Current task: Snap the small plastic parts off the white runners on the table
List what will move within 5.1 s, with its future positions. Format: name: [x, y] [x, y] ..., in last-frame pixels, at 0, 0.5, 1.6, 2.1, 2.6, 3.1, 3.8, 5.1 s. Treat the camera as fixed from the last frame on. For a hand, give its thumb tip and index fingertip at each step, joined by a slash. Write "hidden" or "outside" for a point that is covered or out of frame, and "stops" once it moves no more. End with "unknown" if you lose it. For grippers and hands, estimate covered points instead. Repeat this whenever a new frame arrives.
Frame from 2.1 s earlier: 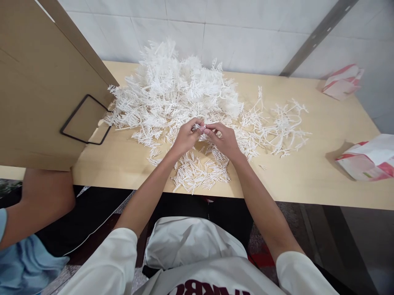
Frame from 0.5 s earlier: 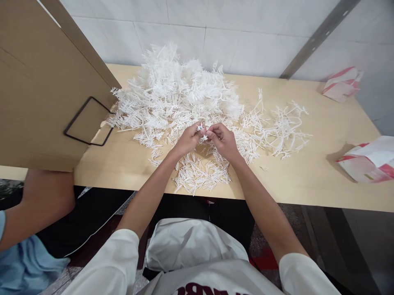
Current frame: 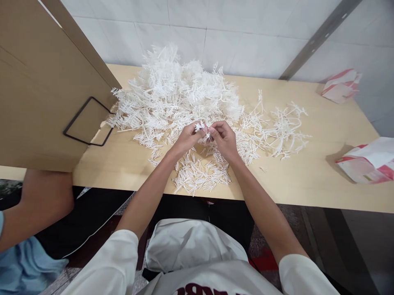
left hand: [211, 128]/[206, 133] [211, 133]/[202, 138] [208, 127]/[202, 133] [210, 141]/[204, 141] [211, 131]/[210, 134] [213, 133]/[207, 134] [210, 129]/[205, 130] [211, 127]/[199, 122]
right hand: [210, 128]/[211, 128] [209, 130]/[207, 129] [207, 130]/[207, 129] [213, 140]/[215, 142] [214, 131]/[216, 139] [209, 137]/[209, 138] [210, 132]/[207, 133] [221, 123]/[217, 121]

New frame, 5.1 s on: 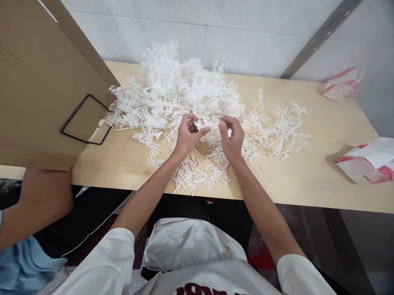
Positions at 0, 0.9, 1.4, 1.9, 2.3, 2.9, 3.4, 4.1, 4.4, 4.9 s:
white plastic runner with small parts: [205, 125] [206, 131] [203, 136] [201, 136] [204, 133] [205, 135] [204, 134] [207, 137] [203, 134] [206, 137]
left hand: [211, 127]/[199, 121] [213, 129]/[209, 126] [214, 130]/[207, 134] [210, 130]/[208, 131] [210, 129]/[209, 126] [209, 136]/[210, 137] [209, 129]/[207, 131] [206, 135]/[208, 137] [206, 128]/[207, 130] [203, 136]/[207, 137]
right hand: [221, 123]/[217, 120] [213, 128]/[209, 123] [212, 129]/[209, 127] [212, 127]/[207, 125] [210, 129]/[209, 122] [213, 135]/[209, 136] [207, 132]/[205, 129] [212, 136]/[209, 140] [205, 133]/[204, 131] [210, 138]/[213, 145]

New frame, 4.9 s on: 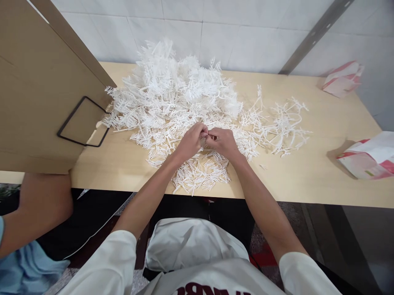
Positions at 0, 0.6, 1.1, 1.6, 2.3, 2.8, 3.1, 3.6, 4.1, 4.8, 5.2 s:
left hand: [202, 135]/[205, 136] [204, 123]/[202, 124] [209, 128]/[205, 127] [199, 136]/[204, 135] [200, 141]/[205, 141] [199, 128]/[201, 129] [198, 132]/[203, 132] [203, 137]/[208, 139] [205, 125]/[202, 128] [210, 130]/[206, 133] [210, 129]/[206, 132]
right hand: [209, 137]/[211, 144] [205, 128]/[203, 127] [206, 131]/[203, 129] [209, 136]/[205, 136] [209, 139]/[206, 143] [206, 127]/[205, 134] [203, 134]/[203, 137] [209, 140]/[215, 144] [213, 133]/[212, 143] [207, 136]/[207, 138] [213, 137]/[212, 142]

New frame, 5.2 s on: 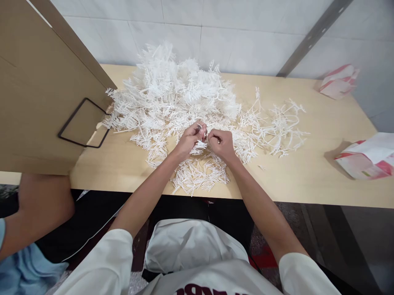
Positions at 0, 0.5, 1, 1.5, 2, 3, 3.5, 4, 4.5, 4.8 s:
white plastic runner with small parts: [201, 138] [202, 128] [203, 129] [200, 130] [200, 134] [201, 134] [196, 130] [201, 132] [196, 128] [196, 127]
left hand: [210, 130]/[206, 133] [203, 125]/[196, 117] [213, 136]/[205, 123] [206, 133]/[202, 127] [207, 138]/[203, 131] [209, 133]/[195, 128] [205, 127]/[194, 127] [210, 133]/[199, 135] [203, 124]/[192, 124] [205, 127]/[196, 121]
right hand: [212, 138]/[211, 143] [211, 125]/[207, 123] [207, 128]/[209, 128] [205, 129]/[206, 129] [212, 125]/[211, 133] [206, 128]/[207, 134] [203, 133]/[201, 134] [207, 135]/[211, 141] [213, 123]/[213, 127] [203, 131]/[204, 127]

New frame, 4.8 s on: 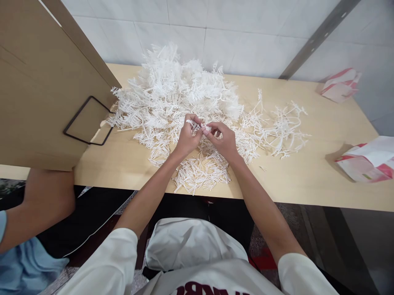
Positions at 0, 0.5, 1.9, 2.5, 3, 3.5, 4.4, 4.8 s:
left hand: [207, 127]/[198, 121] [213, 133]/[208, 128] [208, 134]/[209, 133] [211, 135]/[210, 131] [205, 136]/[207, 122] [213, 135]/[208, 123] [202, 123]/[202, 117] [212, 132]/[208, 131]
right hand: [205, 131]/[206, 127] [215, 125]/[216, 115] [208, 129]/[210, 137] [211, 127]/[210, 126] [206, 131]/[205, 132] [210, 127]/[209, 133] [207, 129]/[210, 123] [211, 127]/[206, 127]

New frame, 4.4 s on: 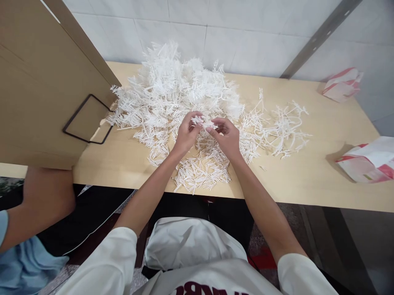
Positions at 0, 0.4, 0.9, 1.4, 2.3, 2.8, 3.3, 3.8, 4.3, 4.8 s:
white plastic runner with small parts: [203, 123] [207, 128] [205, 131] [205, 127] [208, 130] [206, 127] [207, 133] [206, 130] [206, 134] [207, 136]
left hand: [203, 122]/[203, 116] [212, 131]/[209, 130] [209, 130]/[208, 132] [204, 124]/[200, 127] [213, 130]/[209, 133] [207, 124]/[205, 127] [206, 132]/[206, 134] [205, 126]/[205, 129] [206, 131]/[205, 133] [209, 134]/[206, 137]
right hand: [207, 128]/[211, 122] [212, 126]/[206, 126] [209, 128]/[208, 129] [231, 116]/[222, 122] [211, 126]/[210, 131] [210, 126]/[207, 124] [208, 133]/[210, 137] [211, 128]/[212, 134] [205, 136]/[209, 139] [207, 138]/[211, 144]

